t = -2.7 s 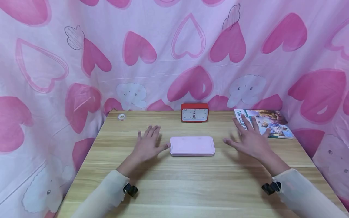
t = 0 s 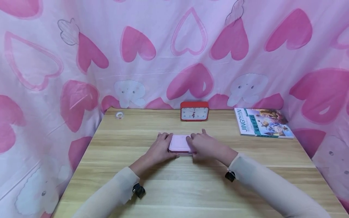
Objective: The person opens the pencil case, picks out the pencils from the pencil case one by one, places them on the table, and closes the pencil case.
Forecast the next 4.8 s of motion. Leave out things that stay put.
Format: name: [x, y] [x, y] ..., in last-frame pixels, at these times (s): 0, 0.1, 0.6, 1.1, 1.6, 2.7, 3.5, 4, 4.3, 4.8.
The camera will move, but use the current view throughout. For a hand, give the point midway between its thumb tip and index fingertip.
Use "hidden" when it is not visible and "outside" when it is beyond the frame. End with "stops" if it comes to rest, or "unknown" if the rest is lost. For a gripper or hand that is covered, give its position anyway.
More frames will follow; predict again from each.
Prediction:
right hand: [189, 149] [189, 147] [191, 142] [194, 133] [202, 128] [202, 143] [203, 144] [199, 142] stops

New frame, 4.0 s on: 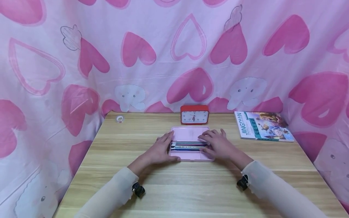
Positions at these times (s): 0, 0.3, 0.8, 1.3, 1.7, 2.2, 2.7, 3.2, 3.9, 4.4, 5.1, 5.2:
teal green pencil: hidden hidden hidden hidden hidden [190, 143] [192, 141] [212, 138] [233, 143] stops
right hand: [199, 146] [196, 146] [197, 146] [197, 146] [196, 147] [196, 146] [200, 144] [217, 139] [238, 144] [239, 146] [227, 142] [222, 142]

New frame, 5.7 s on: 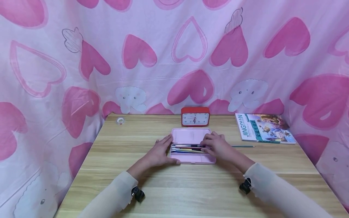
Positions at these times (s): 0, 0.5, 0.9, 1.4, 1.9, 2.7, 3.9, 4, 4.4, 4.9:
red striped pencil: hidden hidden [191, 145] [192, 143] [200, 140] [224, 139] [234, 144] stops
right hand: [202, 150] [200, 151] [200, 150] [203, 146] [210, 143] [235, 142] [245, 145] [244, 145] [238, 143] [220, 142]

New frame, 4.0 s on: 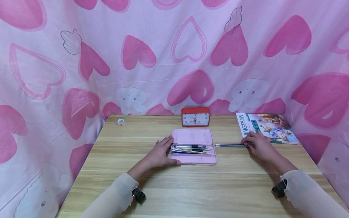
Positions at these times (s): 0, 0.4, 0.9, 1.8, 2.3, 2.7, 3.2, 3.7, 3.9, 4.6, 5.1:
cream yellow pencil: hidden hidden hidden [191, 151] [191, 151] [191, 149] [197, 145] [215, 141] [220, 142] [236, 146] [237, 148]
right hand: [245, 145] [239, 143] [221, 142] [199, 155] [199, 156] [200, 153] [207, 148] [220, 144] [226, 145] [242, 149] [242, 149]

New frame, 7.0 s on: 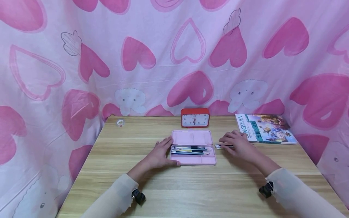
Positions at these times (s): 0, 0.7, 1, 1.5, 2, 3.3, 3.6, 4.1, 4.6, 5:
blue-green striped pencil: hidden hidden hidden [191, 153] [191, 152] [191, 150] [192, 147] [203, 144] [218, 144] [227, 147]
right hand: [221, 146] [205, 151] [201, 155] [200, 157] [198, 157] [200, 154] [202, 151] [213, 147] [228, 147] [237, 150]

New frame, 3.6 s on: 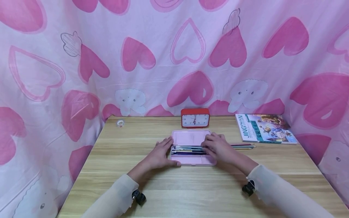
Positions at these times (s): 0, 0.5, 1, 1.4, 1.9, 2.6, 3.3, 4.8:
blue-green striped pencil: [192, 147] [203, 144] [218, 144] [227, 147] [235, 149] stops
right hand: [203, 151] [213, 147] [228, 147] [238, 150] [244, 152] [244, 152] [244, 153] [208, 149]

